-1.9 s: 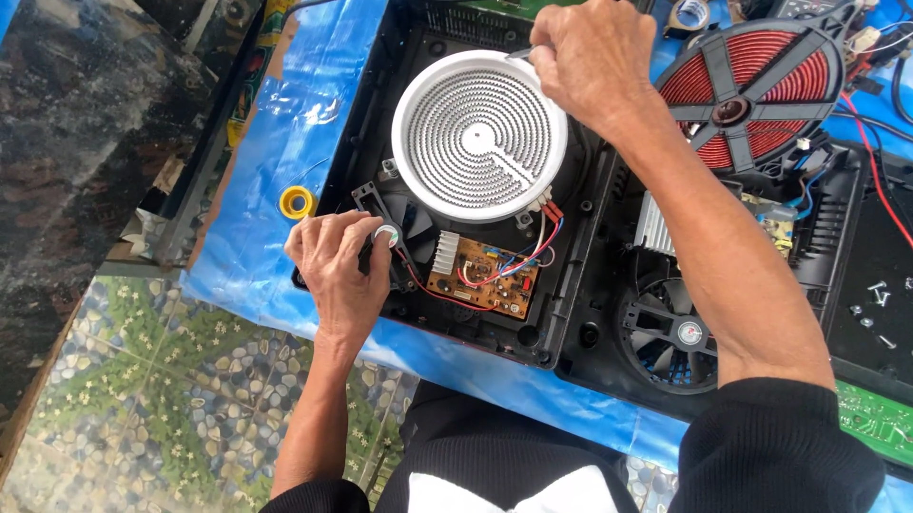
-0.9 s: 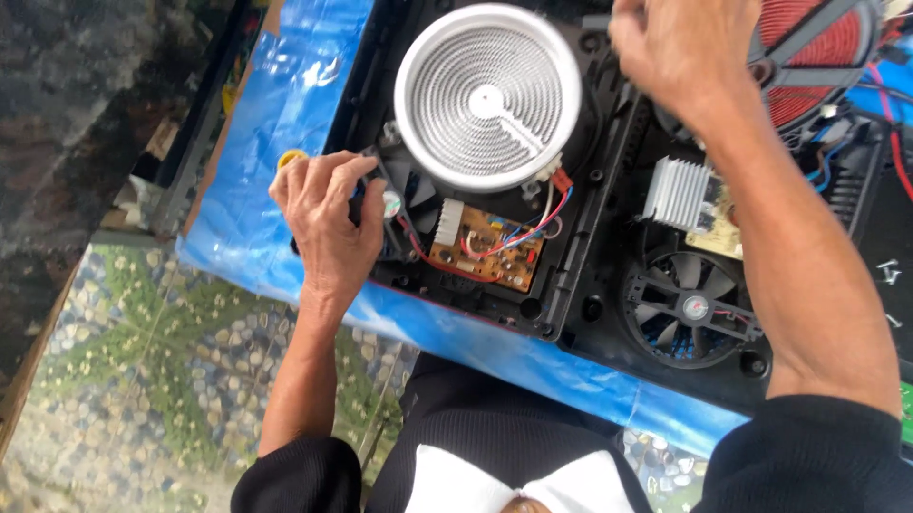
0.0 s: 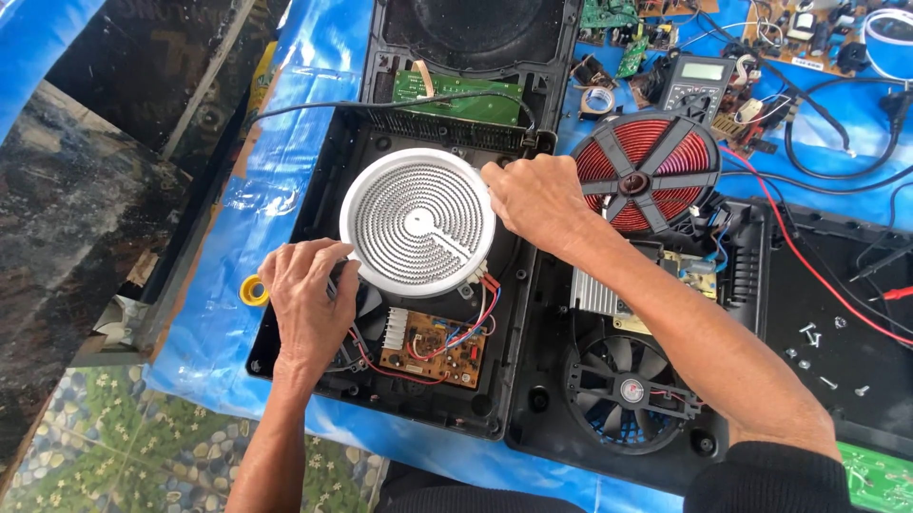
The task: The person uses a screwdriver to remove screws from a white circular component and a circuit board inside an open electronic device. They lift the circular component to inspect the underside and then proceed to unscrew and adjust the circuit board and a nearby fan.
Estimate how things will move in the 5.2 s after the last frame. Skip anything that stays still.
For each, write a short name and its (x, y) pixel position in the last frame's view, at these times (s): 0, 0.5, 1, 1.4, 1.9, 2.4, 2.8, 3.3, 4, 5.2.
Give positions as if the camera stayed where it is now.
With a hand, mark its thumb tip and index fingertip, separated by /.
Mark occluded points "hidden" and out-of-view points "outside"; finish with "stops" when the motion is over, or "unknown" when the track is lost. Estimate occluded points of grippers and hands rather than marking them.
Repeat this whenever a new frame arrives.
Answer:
clear-handled tester screwdriver: (492, 175) (493, 178) (509, 184) (503, 165) (553, 233) (614, 349) (853, 450) outside outside (846, 346)
left hand: (356, 261)/(352, 251) (355, 256)/(351, 248) (353, 251)/(351, 241) (340, 255)/(337, 248) (322, 304)/(319, 297) (394, 375)/(393, 371) (495, 395)/(498, 391) (570, 410)/(576, 401) (564, 407)/(567, 402) (560, 404)/(566, 404)
right hand: (497, 192)/(505, 190) (503, 197)/(510, 195) (508, 188)/(506, 187) (508, 169)/(511, 165) (561, 245)/(557, 228) (619, 362)/(617, 338) (909, 488)/(884, 460) outside outside (829, 346)/(832, 339)

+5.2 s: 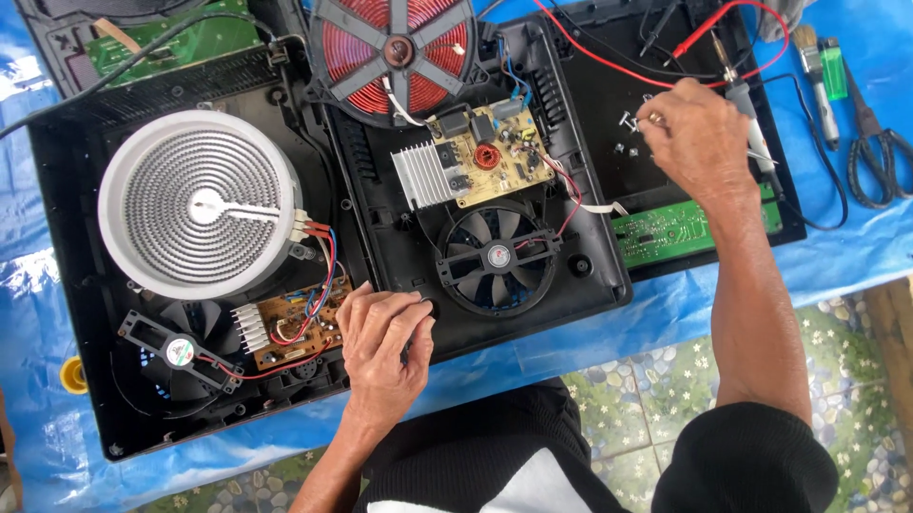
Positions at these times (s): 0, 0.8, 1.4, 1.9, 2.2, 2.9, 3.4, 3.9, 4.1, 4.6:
clear-handled tester screwdriver: (656, 120) (703, 96) (701, 110) (713, 117) (614, 132) (553, 137) (554, 139) (556, 138) stops
right hand: (645, 127)/(644, 120) (673, 66)/(705, 71) (704, 72)/(721, 101) (727, 60)/(709, 111) (617, 123)/(626, 108) (541, 132)/(555, 127) (545, 133)/(557, 129) (543, 130)/(556, 130) (545, 127)/(556, 129) (548, 126)/(564, 129)

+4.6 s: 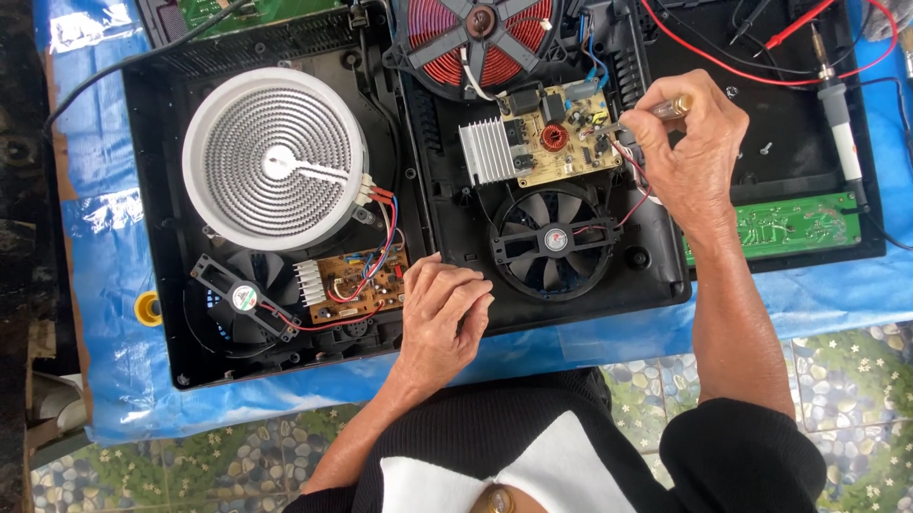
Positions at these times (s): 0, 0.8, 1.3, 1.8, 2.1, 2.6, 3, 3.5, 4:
clear-handled tester screwdriver: (642, 120) (646, 113) (634, 101) (633, 104) (632, 101) (624, 81) (636, 79) (608, 90) (609, 91)
right hand: (629, 107)/(645, 112) (635, 102)/(651, 102) (632, 85)/(647, 86) (626, 92)/(636, 97) (630, 89)/(638, 92) (615, 77)/(629, 78) (624, 81)/(630, 82) (605, 81)/(612, 84) (608, 83)/(615, 84)

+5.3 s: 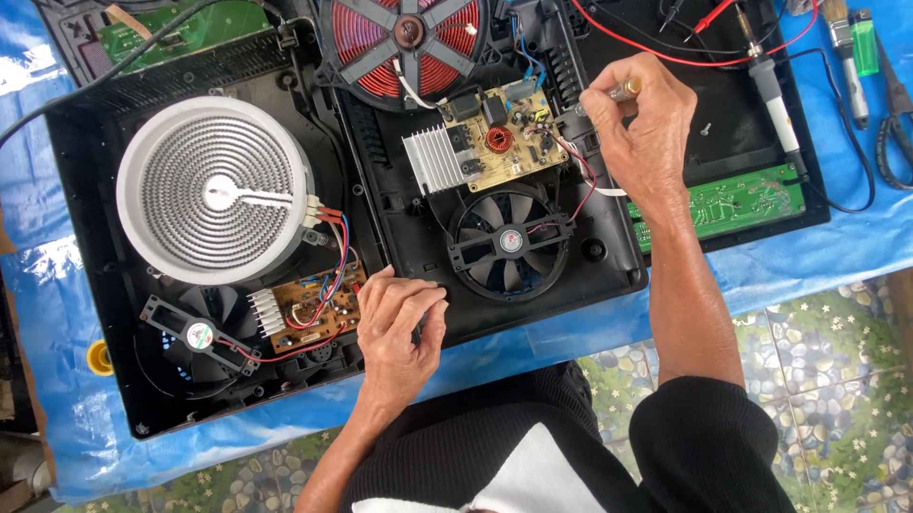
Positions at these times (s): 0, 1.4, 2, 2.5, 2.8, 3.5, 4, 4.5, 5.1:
clear-handled tester screwdriver: (593, 103) (597, 153) (586, 155) (579, 166) (543, 178) (539, 191) (522, 193) (501, 219) (522, 152)
left hand: (437, 297)/(443, 296) (442, 299)/(448, 299) (442, 297)/(446, 296) (443, 299)/(447, 297) (445, 299)/(447, 297) (463, 298)/(463, 275) (488, 294)/(472, 264) (485, 292)/(472, 271) (489, 303)/(481, 288)
right hand: (593, 91)/(598, 93) (598, 141)/(604, 148) (592, 138)/(602, 147) (574, 154)/(584, 162) (539, 165)/(550, 170) (522, 183)/(533, 189) (518, 187)/(531, 186) (495, 231)/(500, 220) (518, 137)/(528, 136)

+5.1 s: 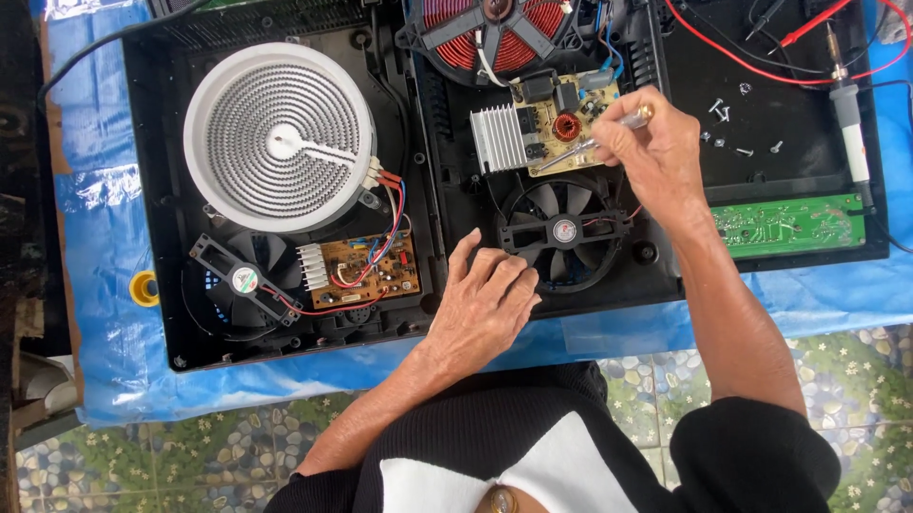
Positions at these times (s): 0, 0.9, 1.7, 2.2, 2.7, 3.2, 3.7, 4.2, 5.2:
clear-handled tester screwdriver: (593, 141) (601, 167) (579, 126) (557, 148) (572, 134) (595, 139) (592, 140) (597, 146) (548, 141)
left hand: (535, 288)/(531, 272) (537, 292)/(531, 277) (536, 291)/(533, 275) (536, 291)/(531, 276) (536, 290)/(531, 274) (537, 289)/(532, 274) (537, 290)/(532, 274) (536, 292)/(532, 275) (476, 255)/(472, 239)
right hand: (593, 125)/(603, 126) (601, 167)/(615, 162) (567, 110)/(578, 111) (541, 152)/(552, 148) (560, 127)/(574, 129) (584, 127)/(599, 129) (574, 137)/(587, 136) (574, 136)/(599, 142) (537, 125)/(561, 127)

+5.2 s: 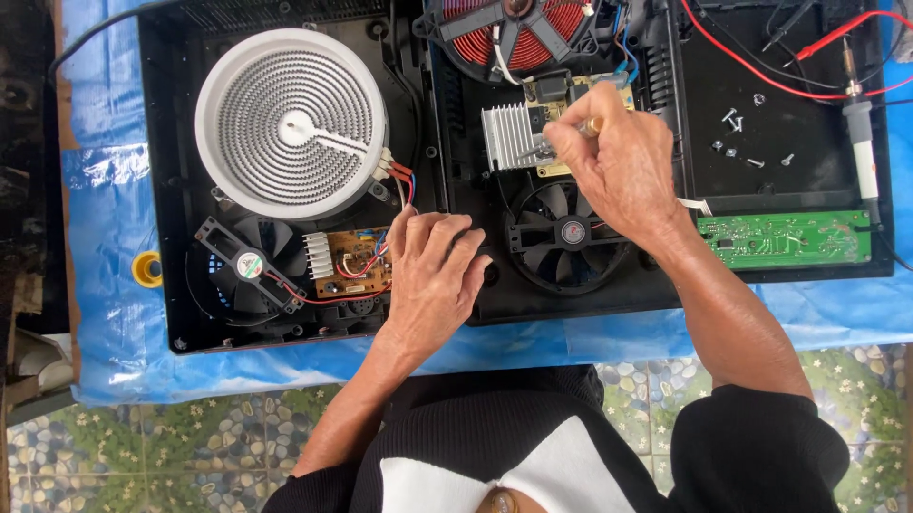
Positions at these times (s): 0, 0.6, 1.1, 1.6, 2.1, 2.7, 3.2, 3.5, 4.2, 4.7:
clear-handled tester screwdriver: (562, 140) (541, 143) (552, 133) (572, 111) (553, 123) (560, 130) (556, 127) (569, 125) (562, 140) (583, 121)
left hand: (484, 251)/(480, 234) (473, 206)/(495, 157) (479, 209)/(493, 155) (472, 199)/(490, 154) (479, 193)/(485, 149) (485, 192)/(485, 171) (487, 193)/(484, 187) (486, 184)/(484, 170) (476, 183)/(482, 160) (474, 184)/(482, 162)
right hand: (552, 123)/(576, 126) (535, 129)/(554, 133) (543, 117)/(561, 126) (574, 89)/(586, 102) (546, 106)/(563, 114) (562, 102)/(573, 114) (556, 93)/(573, 110) (565, 97)/(582, 111) (554, 124)/(569, 128) (588, 93)/(599, 109)

